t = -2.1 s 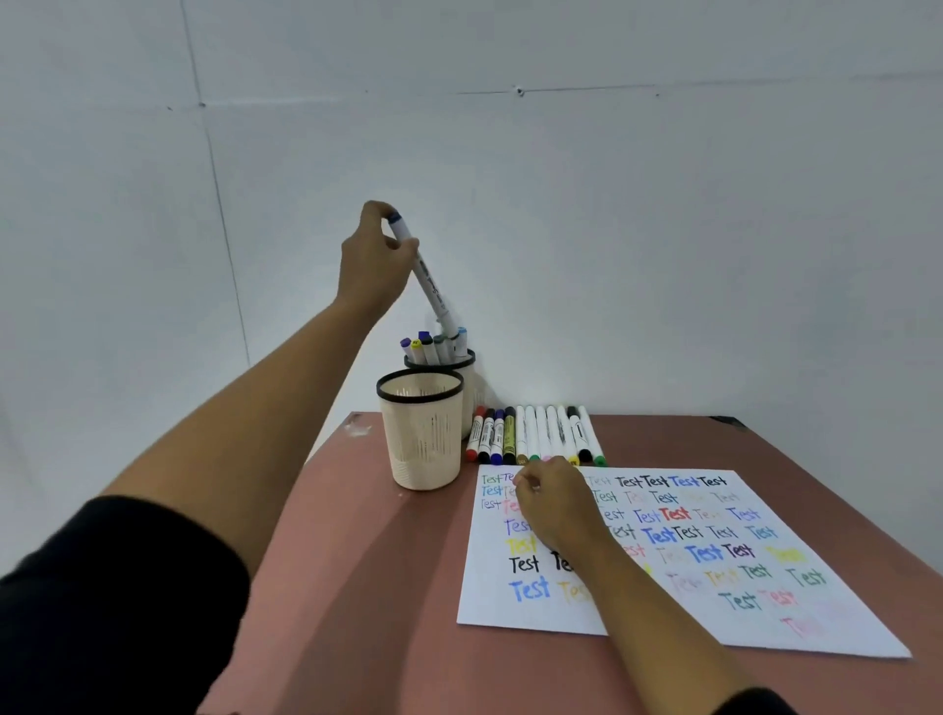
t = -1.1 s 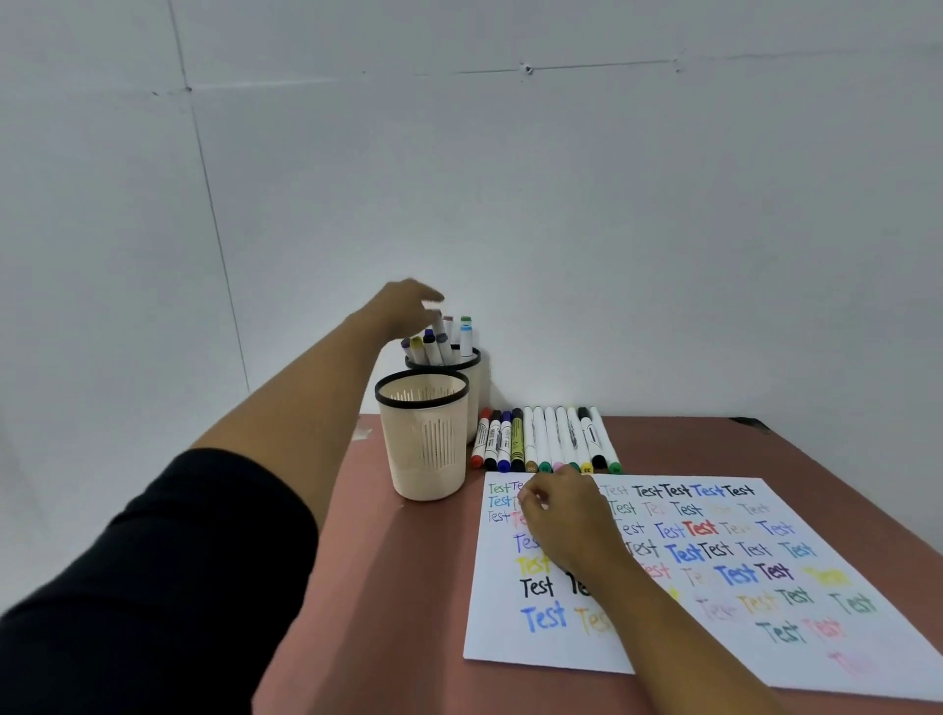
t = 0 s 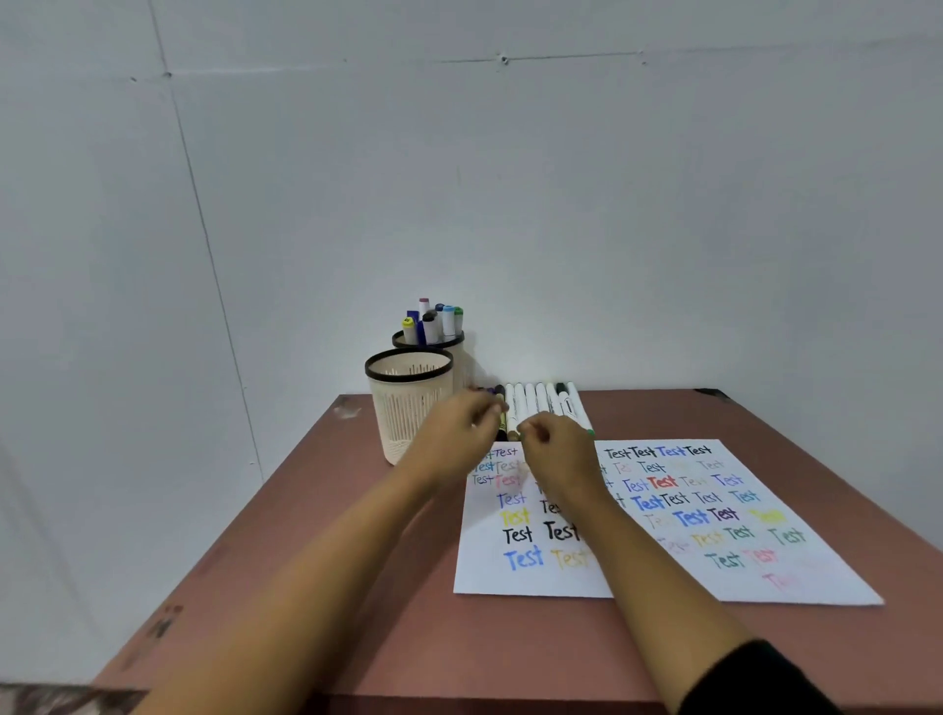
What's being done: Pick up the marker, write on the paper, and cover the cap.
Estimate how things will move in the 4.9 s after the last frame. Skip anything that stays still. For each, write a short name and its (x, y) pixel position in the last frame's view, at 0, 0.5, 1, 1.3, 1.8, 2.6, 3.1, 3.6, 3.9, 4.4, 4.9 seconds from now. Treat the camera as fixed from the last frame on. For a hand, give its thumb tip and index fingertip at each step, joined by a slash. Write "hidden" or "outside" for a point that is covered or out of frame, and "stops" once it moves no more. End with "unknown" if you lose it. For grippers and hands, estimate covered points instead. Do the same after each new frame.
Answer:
white marker with green ends: (579, 408) (579, 408) (577, 404) (579, 403) (565, 390) (542, 441) (543, 437) (549, 435) (581, 421) (553, 416) (529, 436)
left hand: (494, 400)/(506, 405) (474, 440)/(486, 440) (470, 438)/(487, 438) (476, 437)/(489, 440) (472, 436)/(485, 434) (492, 439)/(490, 455) (503, 440)/(501, 439) (516, 455)/(515, 435) (503, 455)/(495, 430) (452, 440)/(472, 452) (447, 440)/(466, 449)
right hand: (530, 422)/(519, 434) (585, 410)/(584, 424) (594, 418)/(597, 415) (592, 413)/(596, 416) (587, 393)/(578, 403) (562, 424)/(553, 422) (528, 438)/(524, 447) (530, 429)/(527, 442) (558, 410)/(553, 413) (511, 440)/(512, 439) (492, 463)/(492, 467)

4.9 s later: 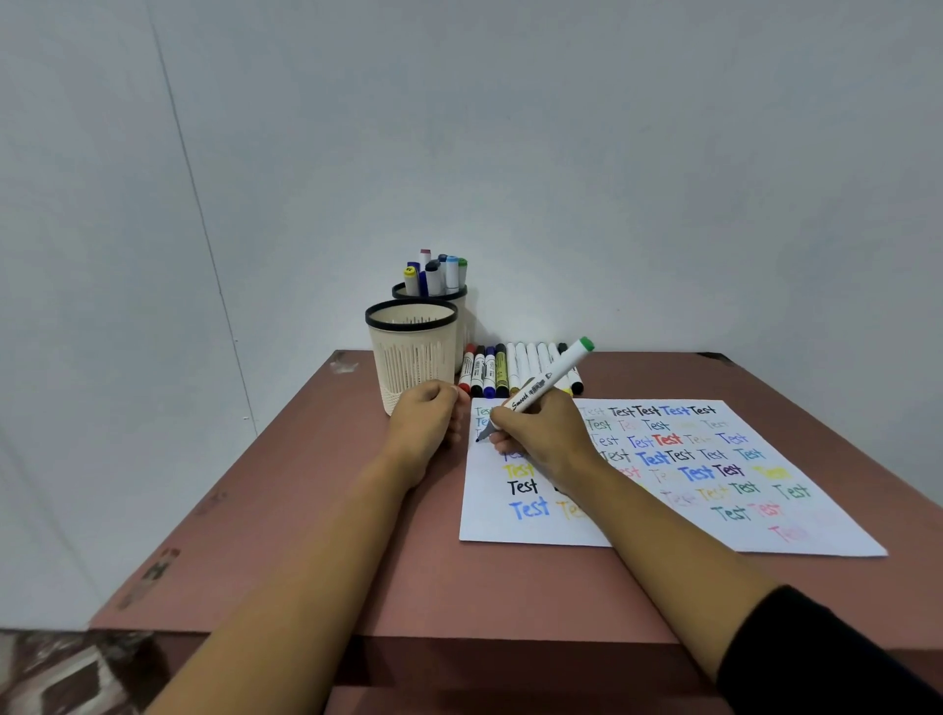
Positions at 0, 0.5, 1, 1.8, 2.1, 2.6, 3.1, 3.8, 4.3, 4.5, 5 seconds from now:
white marker with green ends: (539, 386) (538, 388) (543, 386) (544, 385) (550, 380) (559, 379) (589, 378) (558, 382) (552, 386) (552, 380) (451, 283)
left hand: (450, 394)/(470, 402) (452, 392)/(472, 403) (453, 394)/(473, 403) (454, 395)/(472, 406) (455, 395)/(472, 406) (452, 383)/(473, 404) (476, 402)/(487, 379) (503, 404)/(503, 383) (502, 396)/(508, 403) (505, 385)/(509, 394) (427, 258)/(430, 260)
right hand: (495, 417)/(496, 421) (495, 417)/(501, 422) (497, 416)/(506, 422) (499, 412)/(510, 417) (501, 409)/(516, 416) (513, 401)/(518, 407) (536, 378)/(542, 383) (510, 389)/(513, 390) (508, 387)/(511, 395) (512, 376)/(513, 385) (562, 364)/(545, 379)

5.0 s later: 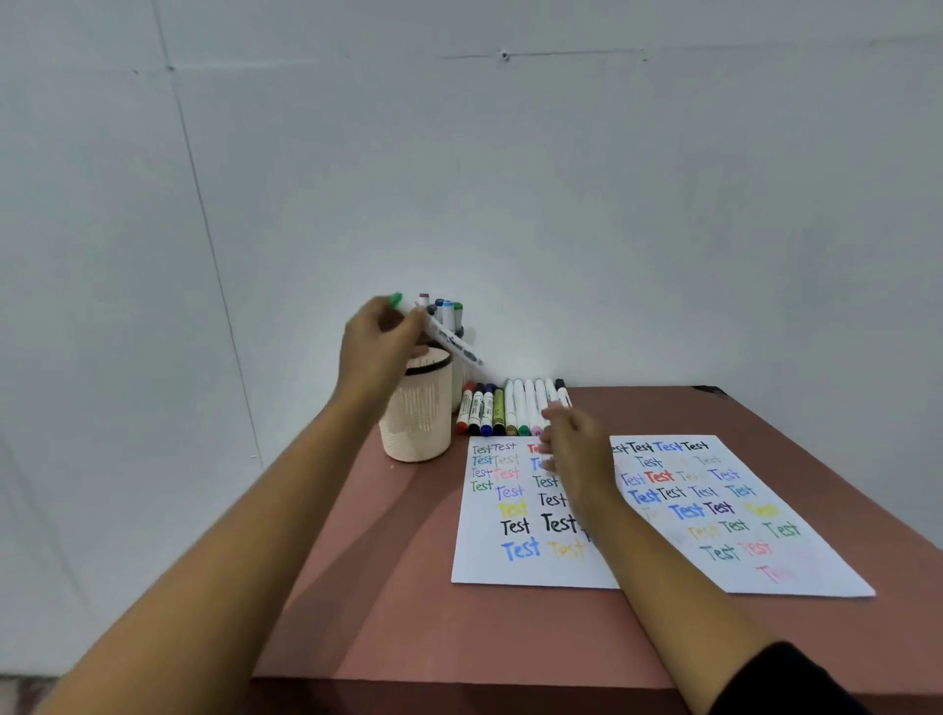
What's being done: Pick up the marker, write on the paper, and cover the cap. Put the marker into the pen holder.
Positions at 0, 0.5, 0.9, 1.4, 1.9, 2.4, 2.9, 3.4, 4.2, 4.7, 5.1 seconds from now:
white marker with green ends: (439, 332) (408, 267) (422, 310) (438, 316) (438, 316) (438, 316) (438, 316) (438, 316) (438, 316) hidden hidden
white marker with black cap: (564, 395) (564, 395) (564, 395) (564, 395) (564, 395) (564, 395) (563, 400) (583, 367) (537, 428) (531, 427) (543, 420)
left hand: (419, 307)/(422, 308) (397, 228)/(390, 235) (417, 287)/(414, 285) (395, 279)/(416, 272) (481, 397)/(501, 393) (456, 435)/(477, 431) (458, 435)/(479, 432) (472, 428)/(481, 416) (503, 444)/(499, 443) (507, 444)/(503, 429) (449, 430)/(454, 441)
right hand: (552, 402)/(536, 416) (535, 425)/(523, 444) (531, 426)/(514, 439) (534, 425)/(515, 437) (537, 415)/(525, 426) (601, 407)/(598, 411) (582, 420)/(580, 418) (609, 348)/(601, 354) (512, 412)/(515, 434) (526, 406)/(527, 422) (511, 425)/(525, 417)

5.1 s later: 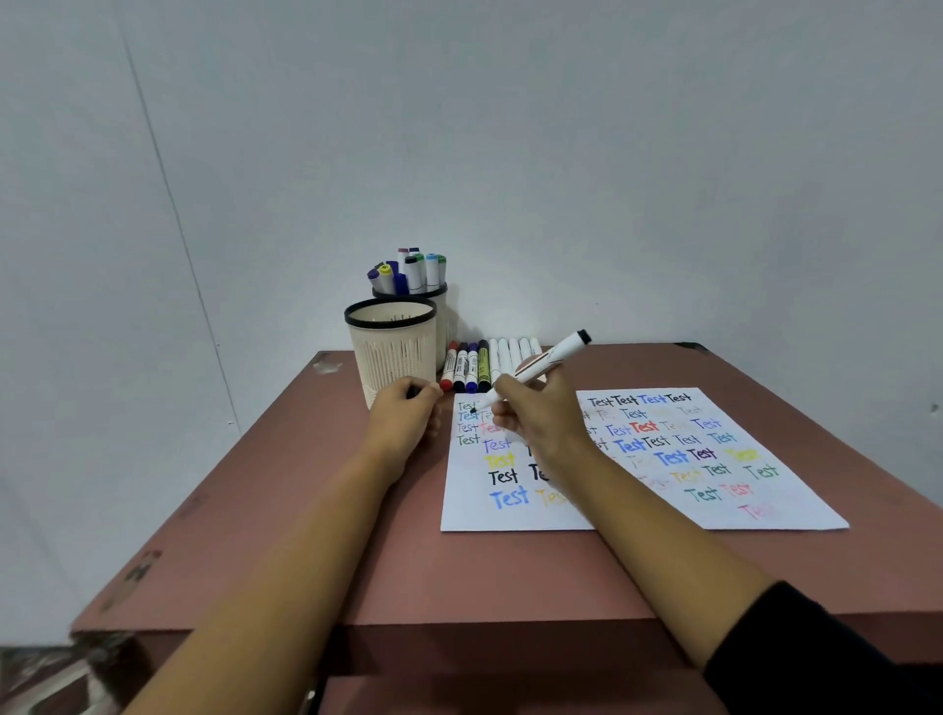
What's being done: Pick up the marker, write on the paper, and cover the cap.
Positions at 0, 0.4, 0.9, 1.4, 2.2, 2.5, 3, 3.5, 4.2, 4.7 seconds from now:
white marker with black cap: (533, 369) (507, 387) (506, 387) (507, 386) (509, 387) (515, 383) (521, 384) (562, 372) (534, 375) (532, 365)
left hand: (435, 386)/(440, 397) (433, 389)/(440, 398) (434, 392)/(441, 397) (436, 391)/(441, 397) (436, 390)/(441, 400) (436, 389)/(442, 398) (436, 383)/(446, 398) (450, 385)/(466, 363) (483, 392)/(490, 403) (476, 377)/(485, 386)
right hand: (498, 379)/(512, 370) (474, 410)/(486, 405) (474, 409)/(487, 406) (473, 408)/(490, 408) (475, 406)/(495, 405) (482, 399)/(499, 400) (486, 397)/(498, 395) (536, 364)/(536, 368) (507, 368)/(507, 376) (511, 357)/(508, 358)

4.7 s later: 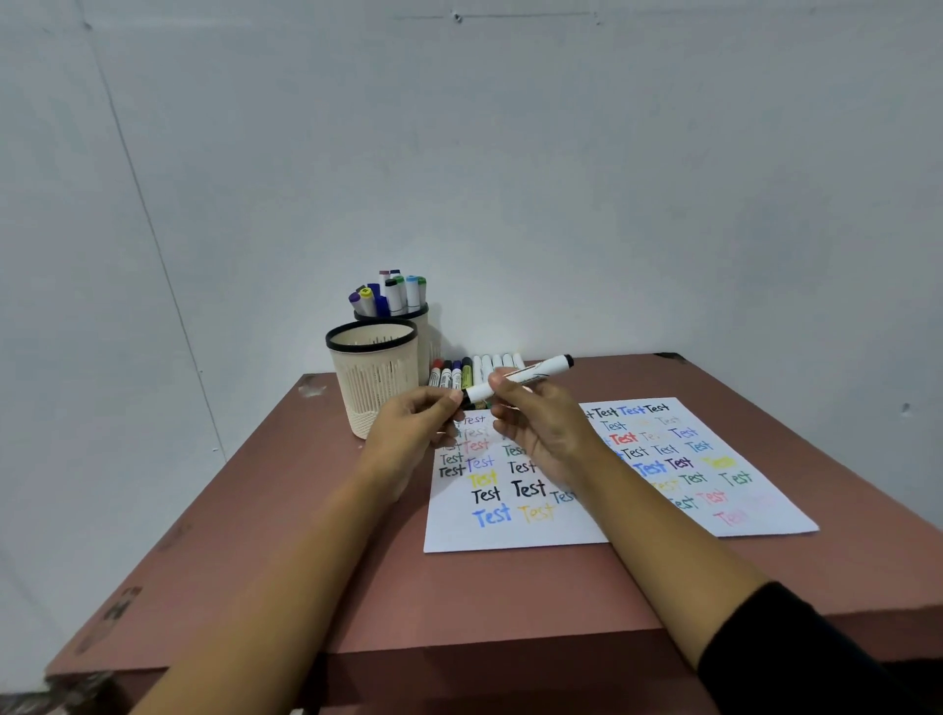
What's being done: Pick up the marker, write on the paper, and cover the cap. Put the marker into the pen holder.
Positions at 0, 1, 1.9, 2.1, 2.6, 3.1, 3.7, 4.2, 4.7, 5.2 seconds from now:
white marker with black cap: (511, 382) (356, 282) (361, 355) stops
white marker with yellow ends: (519, 363) (519, 363) (519, 363) (519, 363) (513, 378) (535, 361) (500, 404) (497, 395) (506, 400) (500, 406)
left hand: (458, 395)/(467, 404) (351, 237)/(337, 224) (457, 396)/(461, 390) (445, 414)/(450, 413) (436, 410)/(445, 412) (442, 403)/(449, 401) (470, 428)/(457, 400) (478, 413)/(476, 416) (480, 421)/(476, 409) (482, 421)/(479, 399)
right hand: (491, 374)/(489, 375) (512, 417)/(512, 422) (512, 415)/(511, 419) (514, 413)/(511, 420) (536, 397)/(539, 400) (560, 366)/(556, 380) (557, 346)/(545, 387) (487, 400)/(483, 401) (483, 387)/(496, 403) (488, 390)/(494, 403)

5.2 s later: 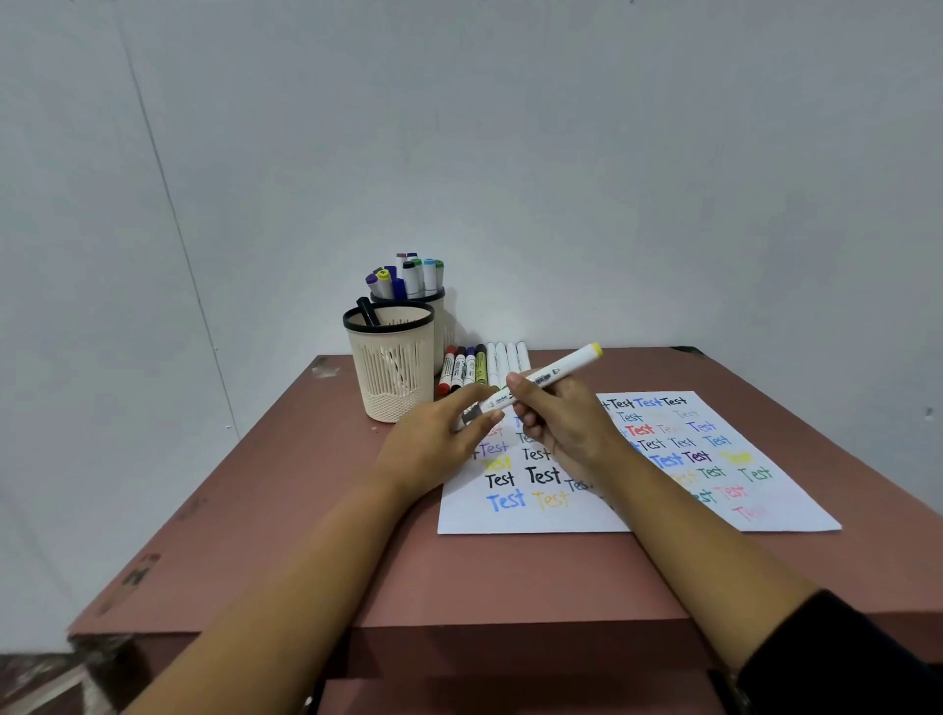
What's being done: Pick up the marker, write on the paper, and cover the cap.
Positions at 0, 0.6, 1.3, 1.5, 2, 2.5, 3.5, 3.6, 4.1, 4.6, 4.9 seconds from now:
white marker with yellow ends: (533, 383) (534, 383) (516, 398) (511, 402) (516, 398) (519, 397) (523, 397) (524, 394) (566, 381) (566, 377) (541, 383)
left hand: (498, 407)/(494, 385) (425, 393)/(442, 400) (424, 394)/(441, 401) (424, 394)/(441, 401) (425, 396)/(442, 403) (427, 396)/(442, 403) (428, 395)/(444, 406) (428, 396)/(445, 406) (435, 390)/(461, 391) (486, 408)/(481, 381) (493, 410)/(489, 385)
right hand: (505, 376)/(510, 390) (485, 417)/(492, 412) (470, 431)/(483, 431) (466, 436)/(479, 435) (469, 430)/(489, 430) (474, 428)/(494, 429) (477, 426)/(497, 427) (477, 426)/(501, 429) (510, 386)/(516, 391) (520, 380)/(521, 388) (499, 390)/(498, 395)

